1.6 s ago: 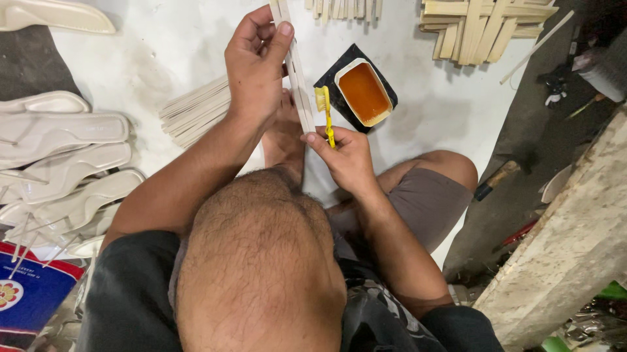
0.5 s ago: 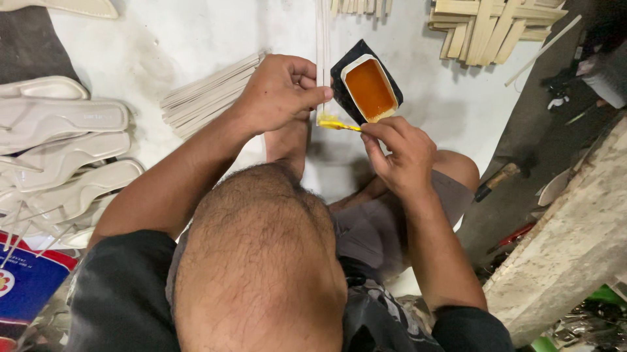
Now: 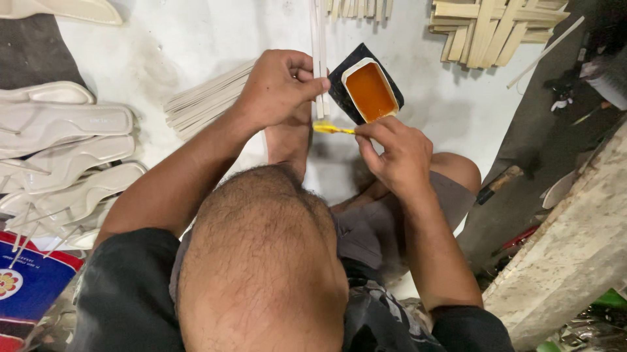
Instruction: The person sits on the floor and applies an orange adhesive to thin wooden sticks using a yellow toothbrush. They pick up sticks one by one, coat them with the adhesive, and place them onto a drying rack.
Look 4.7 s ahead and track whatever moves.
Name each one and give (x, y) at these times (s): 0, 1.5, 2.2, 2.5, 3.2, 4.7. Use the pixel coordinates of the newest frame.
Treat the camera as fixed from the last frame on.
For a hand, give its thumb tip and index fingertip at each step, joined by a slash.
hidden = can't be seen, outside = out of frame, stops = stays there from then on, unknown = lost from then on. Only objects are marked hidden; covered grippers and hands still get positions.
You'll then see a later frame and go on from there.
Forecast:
yellow toothbrush: (340, 130) (368, 115) (370, 115) (371, 114) (380, 102) (394, 99)
pair of thin pale sticks: (319, 51) outside (283, 5) stops
left hand: (327, 84)/(315, 82) outside outside (266, 11)/outside (249, 86)/(249, 76) (338, 120)/(341, 109)
right hand: (362, 135)/(361, 129) (377, 121)/(381, 114) (379, 120)/(383, 114) (380, 119)/(383, 113) (364, 116)/(371, 107) (351, 112)/(352, 97)

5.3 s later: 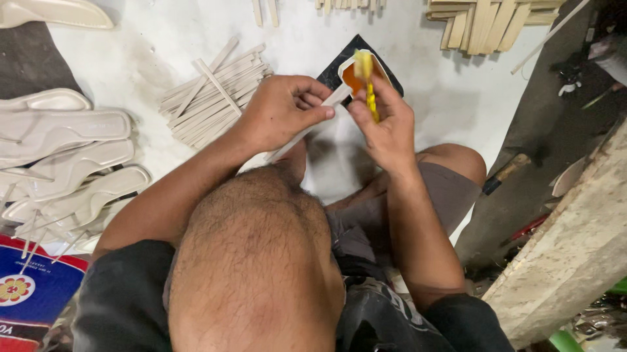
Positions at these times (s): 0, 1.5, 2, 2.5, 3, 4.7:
yellow toothbrush: (369, 90) (331, 118) (352, 101) (341, 124) (397, 91) (384, 90)
pair of thin pale sticks: (305, 129) (297, 68) (313, 58) (305, 54) (356, 64) (350, 49)
left hand: (331, 111)/(330, 99) (295, 12)/(290, 9) (333, 97)/(331, 93) (323, 89)/(315, 90) (345, 120)/(336, 102) (335, 77)/(333, 64)
right hand: (353, 104)/(356, 86) (315, 137)/(311, 139) (333, 115)/(330, 118) (360, 130)/(361, 123) (356, 104)/(363, 95) (352, 102)/(357, 96)

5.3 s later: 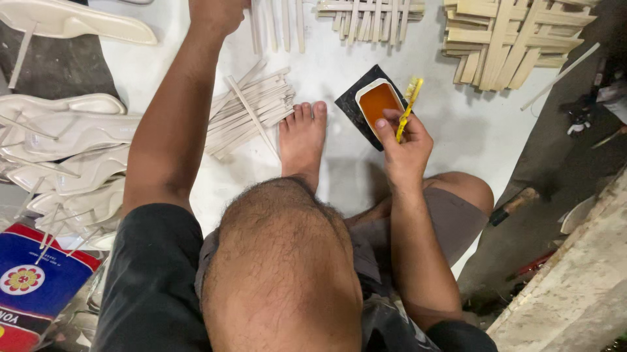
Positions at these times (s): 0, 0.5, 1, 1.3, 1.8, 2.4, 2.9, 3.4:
yellow toothbrush: (408, 110) (410, 115) (395, 137) (379, 139) (375, 125) (383, 131) (404, 113) (367, 112)
thin pale stick: (253, 116) (253, 116) (270, 124) (307, 145) (318, 147) (321, 85) (292, 91) (269, 79)
left hand: outside/(247, 0) (252, 68)/(224, 58) (287, 99)/(285, 91) (329, 125)/(329, 119) (339, 123)/(339, 117) (300, 59)/(293, 56) (345, 136)/(347, 122) (331, 90)/(326, 91)
right hand: (381, 122)/(387, 115) (401, 127)/(409, 116) (404, 155)/(404, 144) (385, 152)/(388, 141) (375, 142)/(378, 130) (354, 140)/(353, 133) (369, 126)/(364, 124) (377, 129)/(379, 120)

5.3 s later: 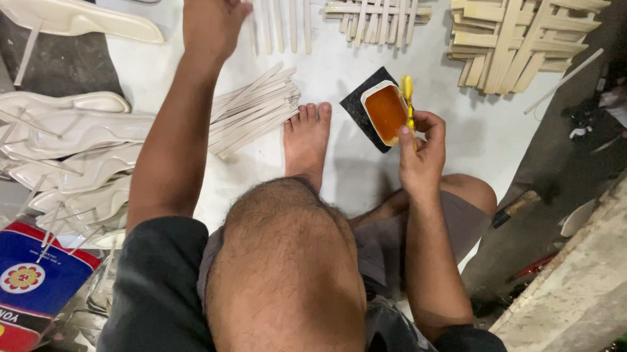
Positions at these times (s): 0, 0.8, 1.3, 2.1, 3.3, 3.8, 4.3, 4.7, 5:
yellow toothbrush: (409, 111) (393, 143) (383, 137) (383, 119) (387, 124) (411, 122) (413, 121) (400, 129) (396, 158)
thin pale stick: hidden (315, 135) (324, 156) (284, 88) (359, 102) (301, 68) (246, 35) stops
left hand: (253, 28)/(242, 27) (323, 119)/(327, 108) (340, 134)/(345, 124) (341, 112)/(336, 105) (353, 120)/(353, 106) unknown
right hand: (402, 128)/(410, 118) (397, 157)/(402, 148) (393, 150)/(397, 141) (380, 136)/(387, 120) (360, 135)/(364, 130) (391, 131)/(396, 122) (404, 131)/(412, 121) (408, 141)/(411, 133) (404, 168)/(406, 160)

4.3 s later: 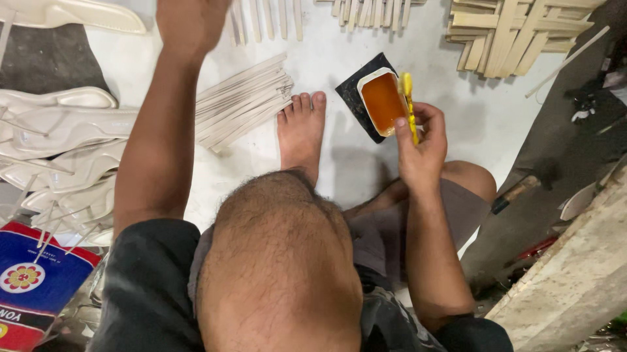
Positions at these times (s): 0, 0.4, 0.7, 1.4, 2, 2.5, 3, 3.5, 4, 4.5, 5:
yellow toothbrush: (410, 108) (398, 117) (394, 147) (381, 121) (374, 113) (376, 111) (378, 108) (376, 109) (402, 110) stops
thin pale stick: hidden hidden (257, 89) (303, 131) (311, 128) (320, 71) (271, 53) (282, 59) (227, 5) (255, 22) (251, 11)
left hand: (237, 10)/outside (260, 81)/(257, 69) (288, 83)/(286, 73) (335, 105)/(334, 101) (339, 106)/(339, 105) (327, 41)/(326, 25) (324, 69)/(323, 72) (330, 78)/(330, 84) (219, 25)/(216, 16) (229, 27)/(227, 22) (242, 50)/(234, 34)
right hand: (402, 118)/(409, 108) (406, 129)/(409, 121) (402, 157)/(404, 148) (386, 129)/(393, 122) (383, 124)/(388, 117) (345, 130)/(345, 125) (384, 118)/(389, 109) (385, 122)/(389, 112) (402, 119)/(408, 111) stops

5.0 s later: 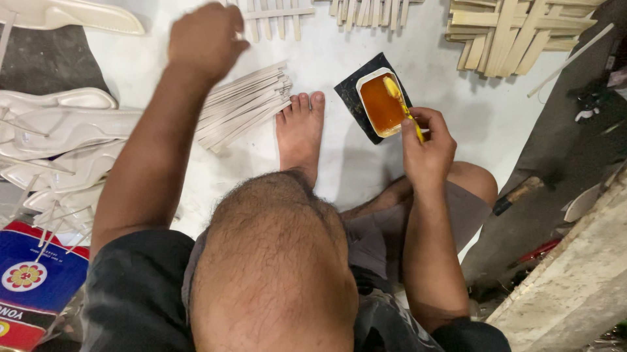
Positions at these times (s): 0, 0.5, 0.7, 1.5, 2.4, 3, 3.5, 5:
yellow toothbrush: (405, 109) (402, 142) (401, 142) (388, 123) (382, 110) (366, 117) (382, 114) (419, 110)
thin pale stick: hidden (242, 94) (283, 105) (311, 133) (298, 72) (262, 58) (352, 88) hidden
left hand: (244, 50)/(236, 34) (260, 88)/(258, 81) (290, 105)/(299, 82) (334, 117)/(351, 99) (348, 125)/(348, 113) (329, 82)/(328, 78) (351, 151)/(364, 105) (245, 15)/(241, 10)
right hand: (407, 120)/(412, 112) (416, 148)/(418, 141) (404, 153)/(407, 145) (395, 132)/(401, 125) (361, 126)/(362, 123) (376, 130)/(379, 120) (359, 129)/(361, 124) (407, 120)/(417, 110)

